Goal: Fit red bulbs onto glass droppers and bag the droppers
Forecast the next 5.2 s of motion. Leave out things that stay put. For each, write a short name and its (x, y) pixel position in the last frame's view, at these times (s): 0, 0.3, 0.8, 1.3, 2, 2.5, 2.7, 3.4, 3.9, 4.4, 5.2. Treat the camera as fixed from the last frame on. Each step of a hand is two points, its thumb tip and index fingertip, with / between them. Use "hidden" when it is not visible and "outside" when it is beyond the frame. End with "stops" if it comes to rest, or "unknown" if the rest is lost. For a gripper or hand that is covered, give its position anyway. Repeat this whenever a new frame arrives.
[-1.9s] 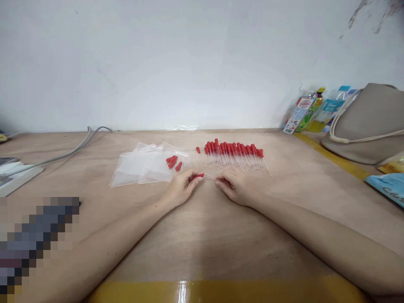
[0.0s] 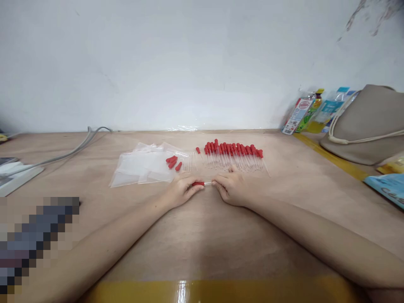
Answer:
red rubber bulb: (199, 183) (197, 181) (199, 166) (202, 149) stops
clear glass dropper tube: (211, 183) (209, 181) (212, 171) hidden hidden (204, 160) stops
red rubber bulb: (179, 167) (179, 167) (179, 167) (179, 167) (190, 170) (195, 182) (196, 179) (198, 179) (199, 184) (198, 187) (202, 149)
clear glass dropper tube: (196, 165) (196, 165) hidden hidden hidden (222, 167) (216, 173) (211, 181) (213, 185) (210, 186) (217, 170)
left hand: (204, 186)/(204, 184) (203, 184)/(204, 182) (195, 175)/(194, 165) (176, 168)/(175, 165) (185, 174)/(186, 171) (199, 185)/(199, 180) (198, 181)/(200, 179) (200, 182)/(203, 181) (203, 187)/(205, 187) (204, 189)/(206, 188) (178, 165)/(177, 162)
right hand: (214, 182)/(215, 187) (212, 181)/(215, 187) (211, 170)/(215, 178) (202, 151)/(206, 156) (201, 159)/(201, 160) (230, 172)/(224, 167) (223, 176)/(218, 175) (216, 184)/(213, 186) (217, 184)/(213, 186) (212, 184)/(215, 190) (214, 162)/(214, 168)

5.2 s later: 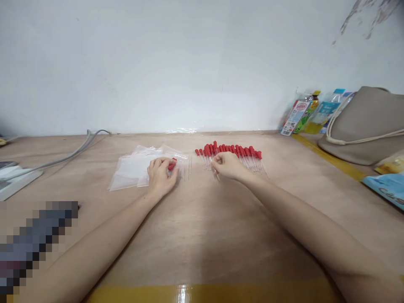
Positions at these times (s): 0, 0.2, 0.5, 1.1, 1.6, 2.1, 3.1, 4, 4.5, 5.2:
clear glass dropper tube: (216, 173) (206, 162) (202, 165) hidden hidden (203, 164) (203, 164) (203, 164) (203, 164) hidden
red rubber bulb: (171, 167) (171, 167) (172, 168) (176, 167) (173, 166) (188, 178) (194, 180) (196, 185) (198, 185) (197, 146)
clear glass dropper tube: (191, 167) (191, 167) (191, 167) (191, 167) (188, 173) (218, 170) (207, 182) (208, 184) (207, 185) (202, 160)
left hand: (177, 168)/(177, 165) (176, 170)/(176, 164) (178, 172)/(177, 165) (179, 169)/(177, 166) (174, 168)/(176, 164) (192, 179)/(190, 178) (198, 183)/(199, 181) (201, 187)/(203, 185) (202, 188)/(204, 185) (184, 169)/(183, 167)
right hand: (214, 164)/(214, 170) (205, 154)/(208, 159) (201, 155)/(204, 158) (191, 159)/(195, 162) (188, 162)/(191, 165) (222, 176)/(218, 173) (213, 184)/(211, 185) (211, 183)/(211, 187) (207, 184)/(210, 189) (200, 153)/(202, 157)

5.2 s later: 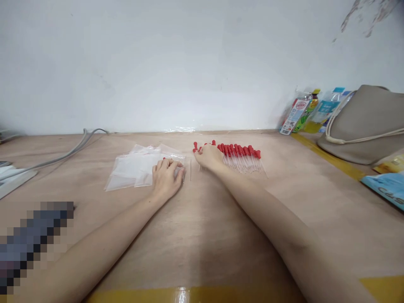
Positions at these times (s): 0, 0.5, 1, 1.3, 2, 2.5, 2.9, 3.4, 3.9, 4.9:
red rubber bulb: (196, 146) (188, 154) (192, 153) stops
red rubber bulb: (167, 163) (169, 163) (174, 169) (181, 173) (202, 186) (200, 179) (199, 178) (200, 181) (199, 180) (205, 158)
clear glass dropper tube: (191, 170) (191, 170) (202, 172) (209, 174) (217, 175) (212, 179) (211, 180) (211, 182) (210, 179) (214, 167)
left hand: (182, 169)/(181, 167) (172, 163)/(173, 160) (178, 168)/(182, 164) (175, 166)/(180, 157) (203, 190)/(207, 185) (202, 181)/(203, 180) (201, 180)/(203, 179) (203, 182)/(205, 181) (203, 182)/(204, 181) (183, 165)/(183, 160)
right hand: (198, 153)/(200, 157) (192, 158)/(196, 160) (199, 174)/(201, 172) (214, 175)/(215, 178) (223, 177)/(220, 176) (218, 183)/(215, 182) (218, 183)/(215, 183) (216, 183)/(212, 185) (214, 178)/(212, 181) (214, 168)/(213, 171)

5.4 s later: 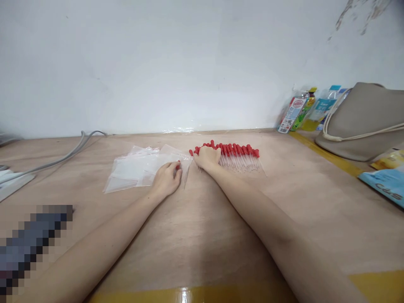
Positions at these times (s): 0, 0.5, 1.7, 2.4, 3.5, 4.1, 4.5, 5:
red rubber bulb: (177, 167) (175, 169) (193, 172) (197, 177) (177, 146) (191, 152) stops
clear glass dropper tube: (186, 177) (190, 183) (205, 172) (205, 176) (185, 159) (194, 163) stops
left hand: (180, 170)/(182, 165) (177, 170)/(178, 170) (196, 173)/(197, 172) (199, 179)/(201, 178) (184, 150)/(178, 145) (193, 149)/(190, 148) (179, 171)/(174, 165) (170, 163)/(173, 160)
right hand: (196, 152)/(199, 157) (190, 177)/(196, 179) (209, 176)/(205, 176) (209, 175)/(206, 177) (213, 176)/(208, 168) (212, 177)/(207, 171) stops

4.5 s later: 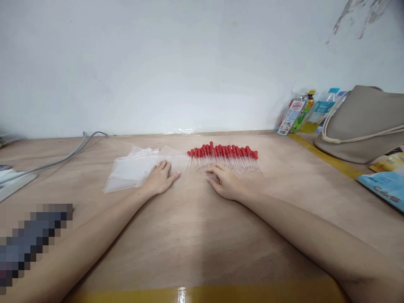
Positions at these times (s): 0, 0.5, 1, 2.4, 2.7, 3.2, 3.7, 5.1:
clear zip bag: (171, 164) (168, 166) (189, 189) (192, 188) (191, 189) (191, 190) (192, 190) (197, 191)
glass dropper with red bulb: (213, 151) (213, 151) (213, 151) (213, 151) (213, 147) (236, 147) (216, 179) (199, 192)
left hand: (178, 172)/(173, 166) (169, 164)/(172, 161) (181, 200)/(192, 187) (179, 202)/(190, 189) (181, 202)/(191, 190) (183, 201)/(192, 188) (188, 200)/(191, 180) (192, 200)/(198, 185)
right hand: (211, 179)/(205, 174) (211, 178)/(206, 173) (211, 188)/(208, 188) (218, 156)/(216, 158) (209, 143)/(215, 145) (228, 139)/(226, 144) (221, 179)/(224, 176) (215, 151)/(213, 151)

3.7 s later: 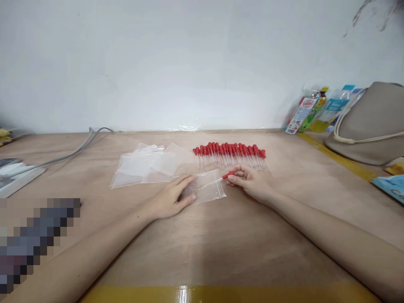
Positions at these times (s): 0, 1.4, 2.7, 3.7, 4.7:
glass dropper with red bulb: (223, 178) (206, 190) (207, 190) (209, 194) (209, 194)
glass dropper with red bulb: hidden (223, 149) (209, 186) stops
glass dropper with red bulb: hidden hidden hidden (242, 143) (239, 172)
left hand: (194, 198)/(197, 177) (199, 198)/(204, 182) (196, 202)/(201, 180) (196, 201)/(201, 186) (196, 201)/(202, 182)
right hand: (228, 178)/(231, 174) (221, 149)/(219, 149) (222, 181)/(220, 183) (238, 143)/(241, 148) (237, 171)/(242, 168)

